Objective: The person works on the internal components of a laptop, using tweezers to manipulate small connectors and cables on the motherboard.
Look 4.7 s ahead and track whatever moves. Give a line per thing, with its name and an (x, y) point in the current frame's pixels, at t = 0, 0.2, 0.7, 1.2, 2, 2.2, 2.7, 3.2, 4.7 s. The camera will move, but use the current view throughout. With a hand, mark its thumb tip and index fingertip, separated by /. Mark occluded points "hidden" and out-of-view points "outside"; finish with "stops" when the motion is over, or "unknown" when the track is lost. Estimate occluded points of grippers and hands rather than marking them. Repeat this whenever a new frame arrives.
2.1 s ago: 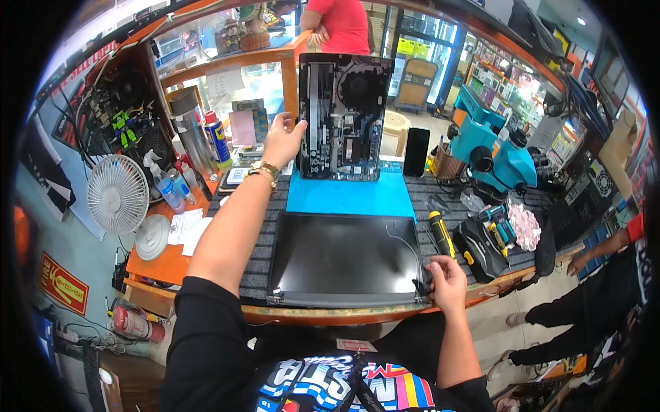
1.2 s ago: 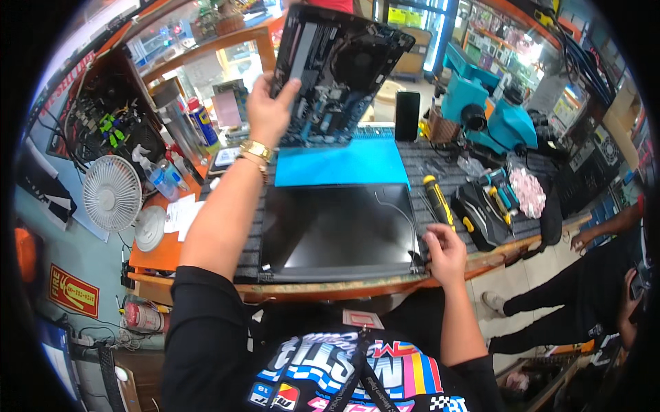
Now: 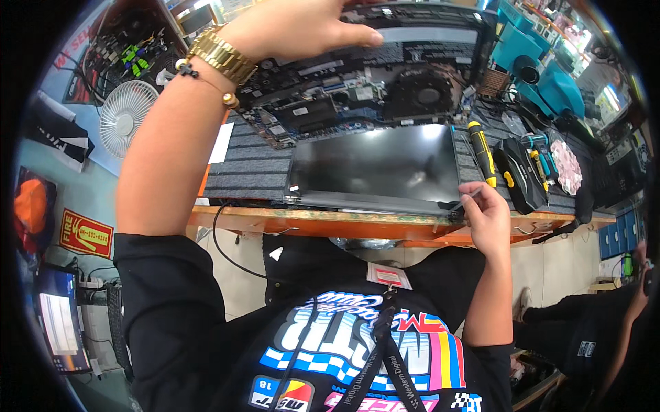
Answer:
open laptop base with exposed motherboard: (356, 82) (370, 107) (389, 140) (393, 151) (393, 151) (402, 151) (389, 151) (385, 156) (390, 153)
metal tweezers: (470, 158) (470, 158) hidden hidden hidden hidden hidden hidden (322, 199)
left hand: (373, 37)/(364, 7) (401, 68)/(403, 39) (423, 106)/(436, 74) (422, 122)/(428, 89) (415, 124)/(424, 89) (410, 122)/(425, 86) (422, 119)/(436, 83) (424, 125)/(443, 89) (429, 124)/(446, 88)
right hand: (461, 200)/(460, 192) (465, 202)/(464, 199) (472, 209)/(472, 204) (474, 209)/(473, 203) (513, 198)/(514, 183) (487, 188)/(489, 179) (491, 175)/(492, 172) (532, 240)/(525, 221) (341, 209)/(341, 199)

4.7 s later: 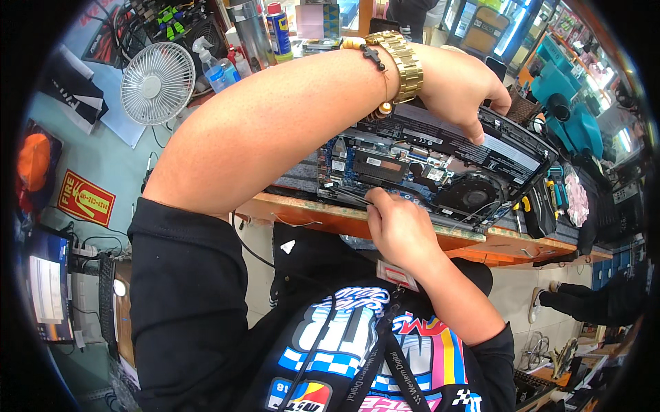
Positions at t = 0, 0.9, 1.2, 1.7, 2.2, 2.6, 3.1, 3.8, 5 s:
open laptop base with exposed motherboard: (428, 163) (424, 165) (424, 167) (425, 165) (429, 159) (433, 162) (441, 171) (417, 158) (400, 174)
metal tweezers: (356, 197) (355, 200) (355, 201) (358, 203) (377, 228) (469, 272) (486, 248) (494, 243) hidden
left hand: (475, 142)/(493, 112) (476, 147)/(494, 114) (475, 149)/(493, 116) (473, 147)/(494, 116) (459, 136)/(475, 108) (462, 138)/(476, 113) (460, 148)/(477, 121) (454, 120)/(460, 99) (434, 138)/(432, 123)
right hand: (373, 209)/(373, 200) (374, 215)/(372, 206) (374, 214)/(372, 205) (376, 220)/(377, 211) (396, 241)/(394, 230) (461, 248)/(471, 249) (475, 235)/(487, 230) (475, 236)/(490, 219) (475, 242)/(487, 223)

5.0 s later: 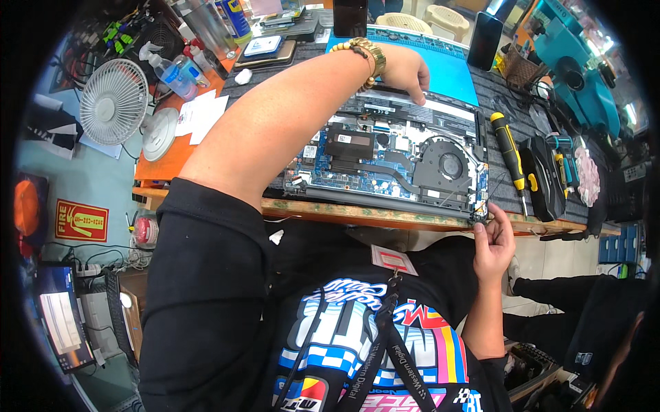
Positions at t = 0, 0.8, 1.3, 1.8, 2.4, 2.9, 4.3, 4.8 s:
metal tweezers: hidden (490, 236) (489, 227) (481, 215) (288, 211) (286, 207) (508, 229) (501, 218)
left hand: (422, 108)/(419, 89) (418, 107)/(414, 87) (417, 108)/(415, 88) (420, 109)/(417, 88) (424, 111)/(423, 93) (425, 112)/(426, 94) (296, 197)/(287, 155) (300, 203)/(280, 166)
right hand: (475, 224)/(489, 203) (478, 225)/(480, 219) (479, 222)/(479, 215) (470, 221)/(476, 211) (305, 202)/(302, 194) (312, 196)/(310, 193) (509, 212)/(503, 203) (481, 220)/(481, 195)

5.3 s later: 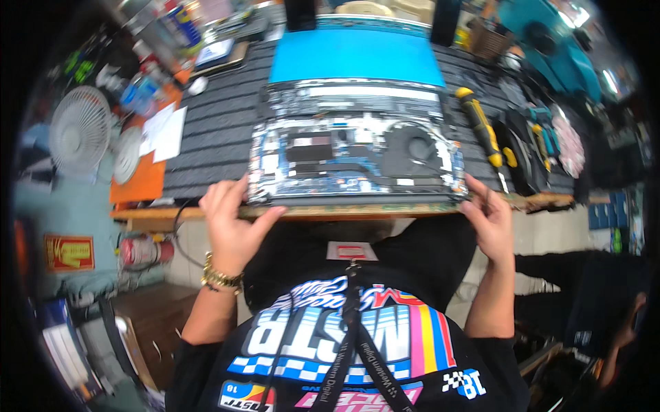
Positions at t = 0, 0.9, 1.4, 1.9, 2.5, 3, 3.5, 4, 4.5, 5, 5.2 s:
open laptop base with exposed motherboard: (356, 144) (342, 140) stops
metal tweezers: (485, 201) (379, 208) (335, 212) (347, 208) (325, 203) (318, 197) (320, 186) (320, 188) (344, 185) (306, 181) (300, 177)
left hand: (277, 210)/(251, 178) (267, 198)/(265, 191) (281, 190)/(275, 192) (283, 190)/(276, 191) (282, 190)/(275, 190) (280, 194)/(272, 191) (278, 193)/(272, 190) (277, 193)/(274, 187) (266, 196)/(265, 183) stops
right hand: (462, 206)/(465, 174) (389, 222)/(387, 213) (331, 218)/(309, 201) (321, 218)/(312, 211) (299, 209)/(292, 200) (292, 205)/(291, 198) (296, 198)/(294, 196) (296, 199)/(296, 198) (310, 191)/(310, 184) (295, 189)/(281, 169) (291, 188)/(278, 168)

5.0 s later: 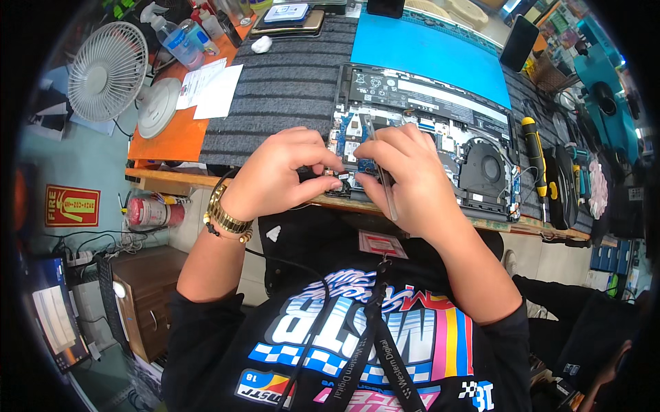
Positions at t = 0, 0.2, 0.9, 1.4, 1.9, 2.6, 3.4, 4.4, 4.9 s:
metal tweezers: (383, 175) (376, 169) (417, 183) (420, 161) (386, 182) (365, 178) (356, 180) (359, 182) (360, 186)
left hand: (334, 185)/(336, 170) (332, 186)/(334, 171) (332, 188)/(335, 172) (334, 183)/(337, 170) (336, 173)/(333, 167) (335, 173)/(336, 166) (337, 171)/(337, 166) (338, 173)/(338, 168) (339, 176)/(339, 172)
right hand: (366, 180)/(361, 156) (361, 178)/(357, 155) (388, 182)/(389, 162) (419, 178)/(413, 153) (400, 191)/(392, 178) (389, 195)/(378, 176) (388, 196)/(370, 176) (386, 196)/(377, 182) (392, 200)/(379, 185)

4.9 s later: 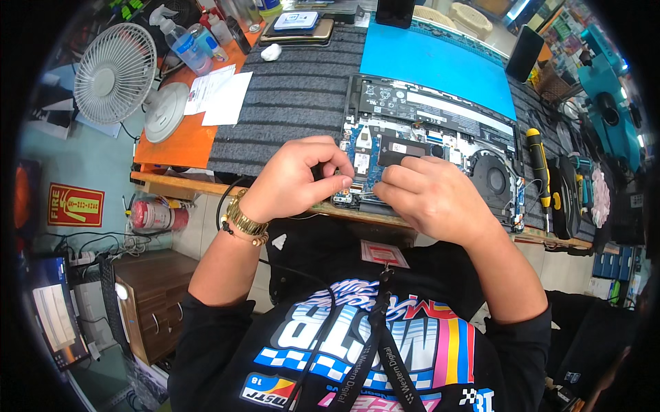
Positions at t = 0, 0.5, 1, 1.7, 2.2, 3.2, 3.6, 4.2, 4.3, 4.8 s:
metal tweezers: (367, 193) (367, 188) (367, 188) (367, 188) (371, 189) (379, 195) (387, 199) (392, 216) (395, 218) (397, 221)
left hand: (347, 183)/(347, 178) (346, 179)/(347, 174) (346, 186)/(346, 174) (346, 190)/(344, 175) (347, 189)/(343, 175) (344, 187)/(349, 182) (325, 184)/(342, 181) (332, 197)/(330, 194) (333, 197)/(330, 193) (340, 185)/(325, 187)
right hand: (398, 207)/(387, 192) (397, 203)/(386, 188) (391, 199)/(383, 188) (394, 202)/(386, 191) (395, 200)/(389, 190) (402, 205)/(400, 196) (414, 212)/(409, 198) (407, 221)/(406, 208) stops

